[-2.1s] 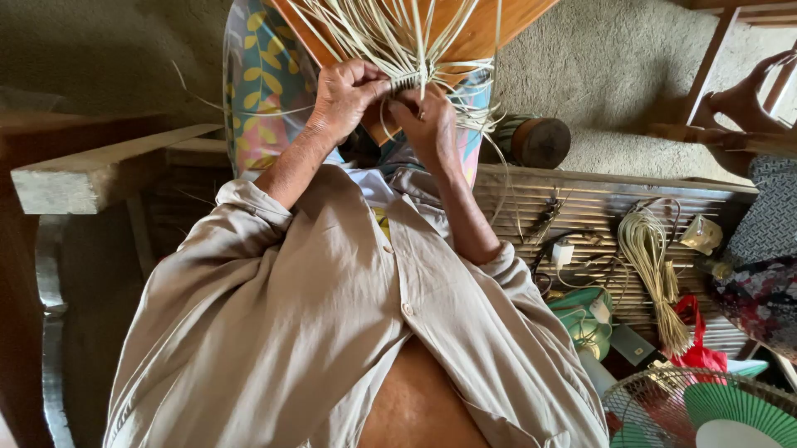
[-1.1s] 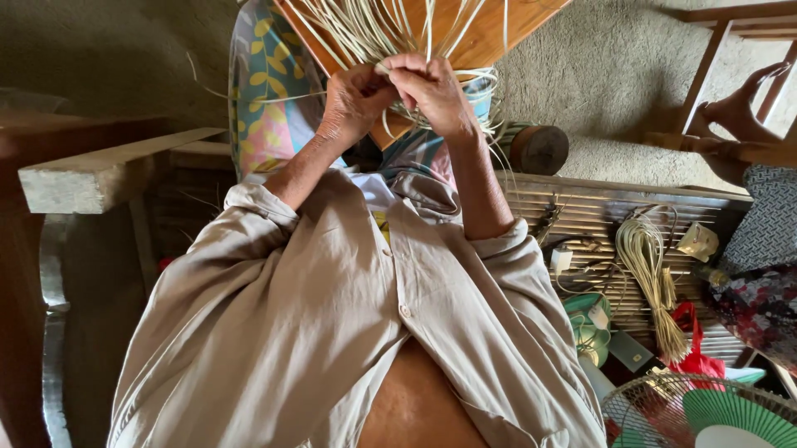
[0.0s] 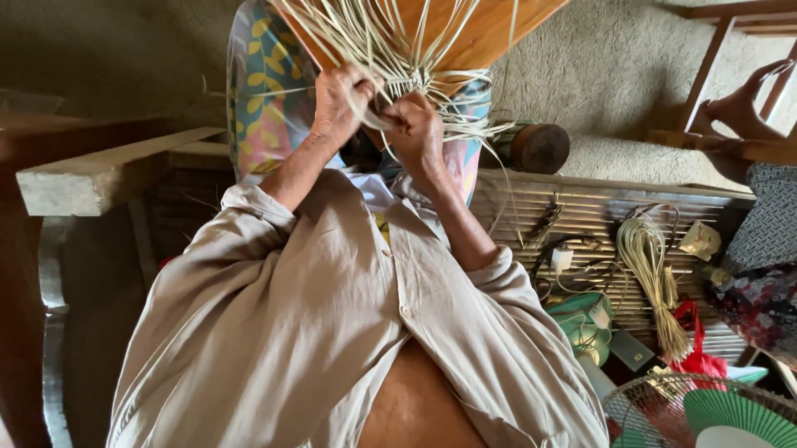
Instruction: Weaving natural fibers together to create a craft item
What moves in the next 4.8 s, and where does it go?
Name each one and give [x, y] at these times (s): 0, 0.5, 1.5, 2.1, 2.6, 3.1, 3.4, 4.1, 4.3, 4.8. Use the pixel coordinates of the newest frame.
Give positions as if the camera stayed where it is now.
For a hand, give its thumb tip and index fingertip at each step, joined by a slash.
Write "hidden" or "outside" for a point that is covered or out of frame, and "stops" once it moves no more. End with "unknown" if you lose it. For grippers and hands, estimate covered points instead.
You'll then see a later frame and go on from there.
left hand: [358, 70]/[365, 77] [386, 82]/[364, 98] [394, 91]/[380, 105] [388, 90]/[374, 105] [385, 87]/[370, 95] [394, 97]/[364, 98] [395, 97]/[369, 102] [406, 93]/[370, 103] [403, 96]/[370, 99] [412, 91]/[377, 100]
right hand: [382, 119]/[381, 119] [409, 119]/[400, 96] [399, 99]/[390, 95] [396, 85]/[393, 72] [385, 112]/[396, 123] [404, 110]/[410, 104] [399, 104]/[421, 127] [415, 102]/[425, 120] [405, 99]/[420, 120] [406, 110]/[416, 114]

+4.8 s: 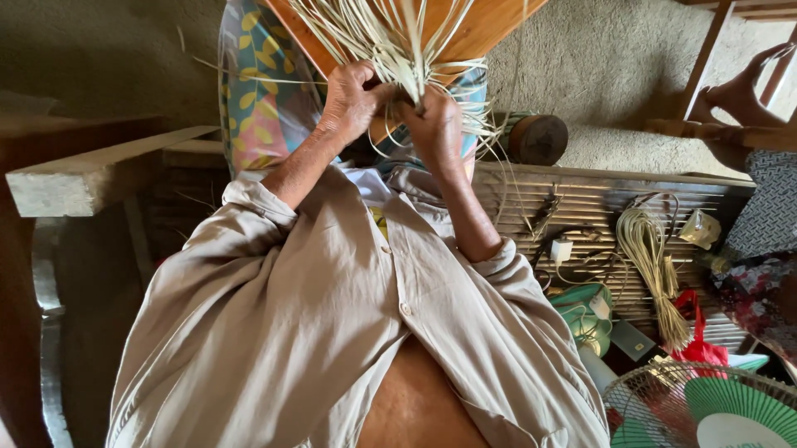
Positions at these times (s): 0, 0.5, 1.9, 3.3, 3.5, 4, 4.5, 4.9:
left hand: [406, 86]/[370, 96] [403, 91]/[402, 85] [382, 81]/[385, 92] [389, 76]/[372, 83] [385, 98]/[374, 72] [404, 95]/[401, 73] [388, 83]/[379, 75] [381, 86]/[369, 97]
right hand: [400, 106]/[410, 110] [410, 94]/[417, 100] [425, 83]/[410, 80] [416, 94]/[424, 101] [401, 97]/[414, 103] [391, 95]/[416, 116] [400, 91]/[407, 88] [412, 88]/[412, 93]

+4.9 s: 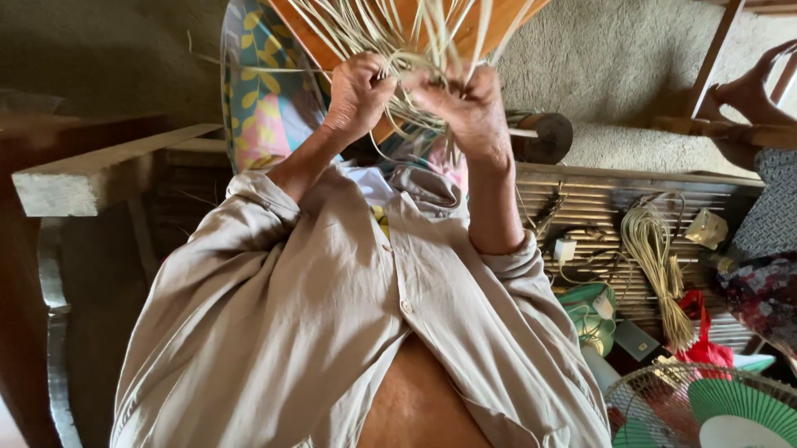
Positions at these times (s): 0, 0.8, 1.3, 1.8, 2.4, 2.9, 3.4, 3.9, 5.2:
left hand: [383, 85]/[371, 96] [378, 79]/[379, 82] [377, 77]/[369, 80] [384, 83]/[385, 89] [399, 93]/[397, 79] [395, 87]/[396, 91] [386, 74]/[390, 81] [398, 76]/[396, 84] [392, 81]/[390, 75]
right hand: [413, 87]/[413, 92] [399, 82]/[396, 87] [396, 84]/[393, 77] [399, 115]/[389, 106] [402, 104]/[416, 104] [409, 90]/[410, 115] [413, 114]/[419, 127] [407, 93]/[411, 112] [410, 93]/[405, 100]

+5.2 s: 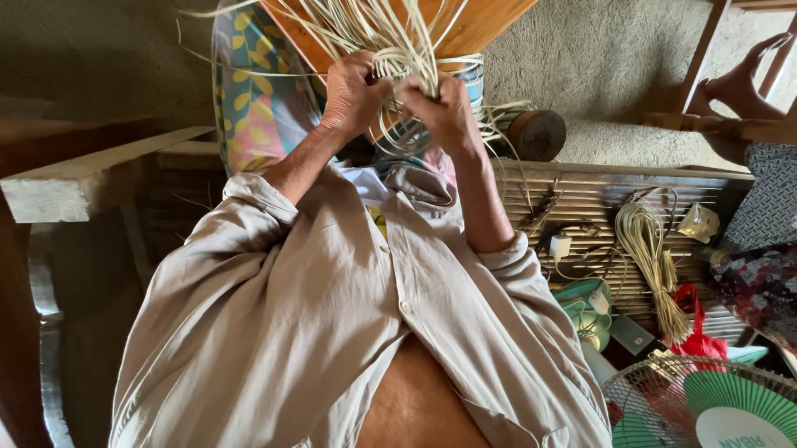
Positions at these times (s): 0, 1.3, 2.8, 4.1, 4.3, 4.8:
left hand: [383, 79]/[381, 73] [378, 79]/[374, 65] [387, 75]/[391, 65] [369, 66]/[376, 58] [378, 68]/[384, 64] [378, 84]/[377, 62]
right hand: [400, 91]/[396, 98] [370, 106]/[380, 106] [391, 100]/[395, 96] [373, 104]/[380, 97] [402, 97]/[405, 80] [404, 81]/[418, 103]

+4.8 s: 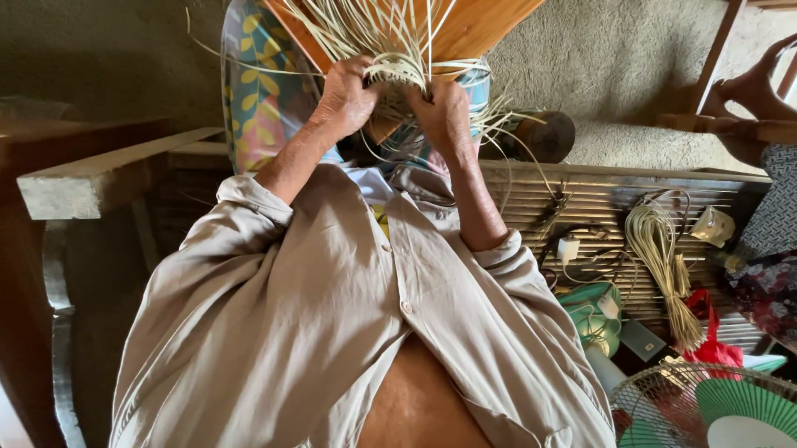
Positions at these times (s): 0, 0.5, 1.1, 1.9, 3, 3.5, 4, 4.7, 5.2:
woven piece of pale fiber strips: [397, 70] [398, 68] [388, 61] [394, 72] [382, 63] [376, 72] [377, 72] [366, 60] [362, 56]
left hand: [382, 88]/[381, 66] [391, 84]/[396, 71] [388, 81]/[388, 76] [374, 70]/[377, 67] [379, 55]/[369, 56] unknown
right hand: [407, 85]/[421, 107] [400, 90]/[397, 97] [397, 57]/[408, 73] [429, 104]/[432, 100] [375, 117]/[377, 97] [381, 120]/[374, 106] [384, 115]/[378, 103] [387, 73]/[377, 53] [359, 65]/[363, 64]

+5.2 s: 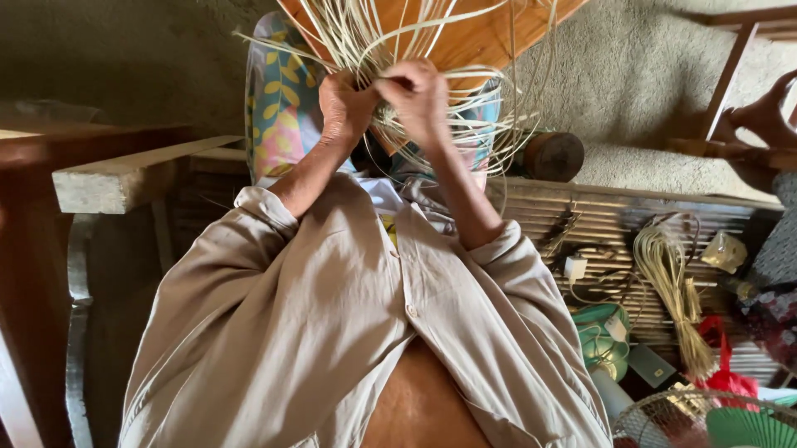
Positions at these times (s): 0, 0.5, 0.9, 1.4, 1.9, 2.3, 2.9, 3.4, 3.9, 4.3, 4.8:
woven piece of pale fiber strips: [376, 77] [385, 91] [384, 99] [385, 98] [388, 94] [378, 98] [375, 99] [367, 93] [369, 96] [391, 102] [390, 105]
left hand: [378, 83]/[360, 96] [357, 78]/[356, 77] [351, 102]/[331, 101] [369, 100]/[356, 94] [378, 102]/[374, 79] [363, 104]/[345, 86] [358, 110]/[351, 110] [367, 110]/[364, 103] [364, 116]/[358, 121] [367, 113]/[370, 113] [363, 116]/[363, 116]
right hand: [373, 85]/[376, 85] [375, 110]/[381, 104] [373, 119]/[388, 119] [369, 118]/[392, 119] [374, 116]/[395, 103] [369, 112]/[391, 86] [371, 113]/[391, 88] [380, 101]/[375, 89] [360, 99]/[360, 102] [368, 148]/[370, 145] [368, 148]/[366, 142]

